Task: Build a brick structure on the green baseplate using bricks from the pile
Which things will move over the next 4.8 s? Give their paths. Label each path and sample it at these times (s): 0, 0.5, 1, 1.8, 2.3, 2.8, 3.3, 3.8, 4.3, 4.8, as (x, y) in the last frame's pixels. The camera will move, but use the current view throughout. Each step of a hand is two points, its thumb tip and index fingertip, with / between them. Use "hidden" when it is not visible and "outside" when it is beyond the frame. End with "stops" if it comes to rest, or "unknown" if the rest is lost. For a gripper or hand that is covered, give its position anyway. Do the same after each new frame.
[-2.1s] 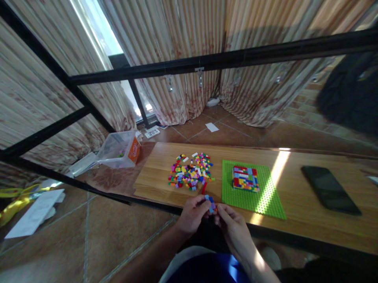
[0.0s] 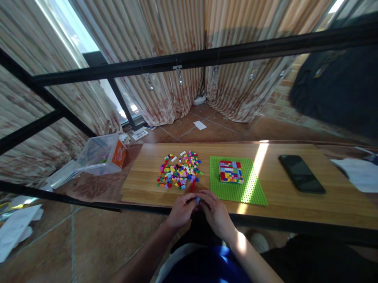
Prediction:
long light blue brick: (198, 200) (225, 192) (237, 179) (229, 174) (227, 172) (246, 171) (242, 174) stops
left hand: (200, 200)/(204, 198) (201, 207)/(205, 208) (194, 185)/(199, 183) (218, 179)/(219, 172) (222, 170)/(222, 170) (219, 173)/(220, 171) (220, 176)/(222, 172) stops
right hand: (202, 202)/(193, 196) (230, 197)/(228, 194) (243, 183)/(241, 182) (231, 173)/(227, 173) (232, 172)/(228, 172) (253, 175)/(250, 174) (244, 175)/(245, 177) (243, 175)/(242, 175) (240, 172)/(239, 174) (240, 172)/(241, 171)

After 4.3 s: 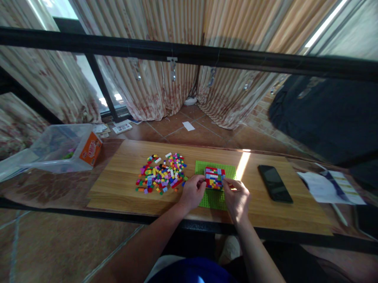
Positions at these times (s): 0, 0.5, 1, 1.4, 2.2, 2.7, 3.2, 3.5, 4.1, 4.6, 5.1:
left hand: (205, 183)/(207, 180) (205, 183)/(207, 180) (205, 184)/(207, 181) (201, 185)/(203, 181) (192, 191)/(196, 188) (192, 191)/(196, 189) (167, 195)/(171, 187) (171, 190)/(174, 184) (178, 187)/(181, 185) (148, 185)/(148, 180) (150, 181)/(151, 178)
right hand: (224, 180)/(223, 182) (223, 180)/(224, 178) (222, 180)/(224, 179) (225, 180)/(225, 179) (223, 174)/(223, 178) (224, 174)/(222, 183) (244, 188)/(239, 187) (250, 196)/(247, 194) stops

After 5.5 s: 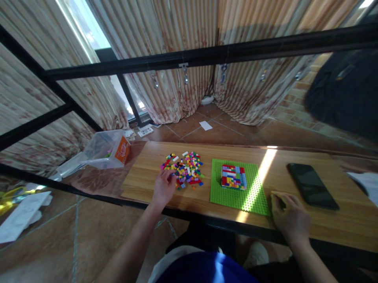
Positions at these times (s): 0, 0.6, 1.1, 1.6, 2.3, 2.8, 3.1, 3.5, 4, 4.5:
long red brick: (194, 182) (194, 182) (194, 182) (194, 182) (195, 181) (224, 178) (235, 175) (241, 175) (241, 179) (241, 179)
left hand: (173, 176)/(176, 173) (176, 182)/(181, 175) (183, 188)/(186, 187) (181, 183)/(186, 178) (192, 183)/(194, 183) (221, 179)/(222, 181) (234, 176)/(233, 180) (240, 178)/(239, 179) (246, 181)/(243, 181) (236, 182)/(242, 177)

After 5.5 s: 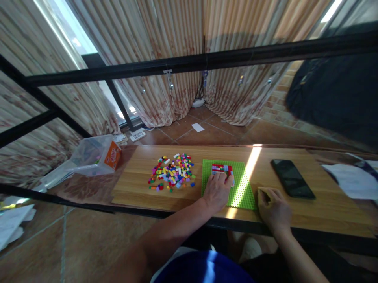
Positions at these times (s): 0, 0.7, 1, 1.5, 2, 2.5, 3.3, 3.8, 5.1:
short light blue brick: hidden hidden hidden (183, 184) (213, 178) (227, 171) (225, 170) (222, 173) (223, 174)
left hand: (229, 185)/(233, 177) (186, 194)/(189, 190) (177, 189)/(177, 183) (184, 186)/(186, 183) (214, 181)/(216, 178) (228, 174)/(228, 173) (227, 175)/(226, 174) (228, 182)/(228, 173) (174, 196)/(178, 190)

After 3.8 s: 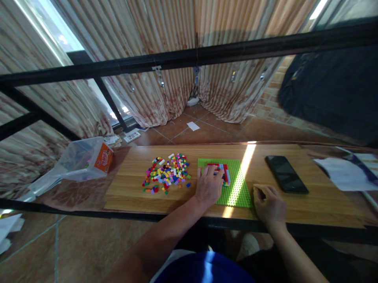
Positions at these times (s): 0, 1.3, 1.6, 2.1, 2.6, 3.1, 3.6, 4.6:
left hand: (223, 181)/(223, 171) (170, 198)/(173, 192) (156, 192)/(158, 184) (162, 187)/(165, 184) (172, 189)/(174, 183) (154, 168)/(155, 162) (159, 161)/(162, 161) (168, 169)/(170, 173)

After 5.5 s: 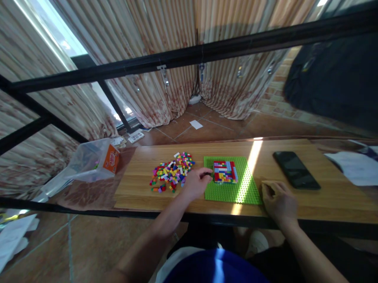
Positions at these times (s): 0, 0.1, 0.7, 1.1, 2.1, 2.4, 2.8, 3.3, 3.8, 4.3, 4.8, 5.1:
small white brick: (211, 174) (213, 173) (220, 169) (220, 168) (219, 168) (217, 168) stops
small dark brown brick: hidden hidden hidden hidden hidden hidden hidden hidden (171, 167) (188, 172) (205, 184) (206, 185)
left hand: (208, 177)/(213, 173) (211, 175)/(218, 172) (217, 174)/(221, 173) (220, 171)/(222, 173) (218, 170)/(218, 168) (219, 168)/(217, 168) (178, 168)/(180, 169) (166, 170)/(172, 165) (170, 168)/(176, 167) (188, 173)/(193, 171) (205, 187)/(208, 186) (207, 189)/(208, 188)

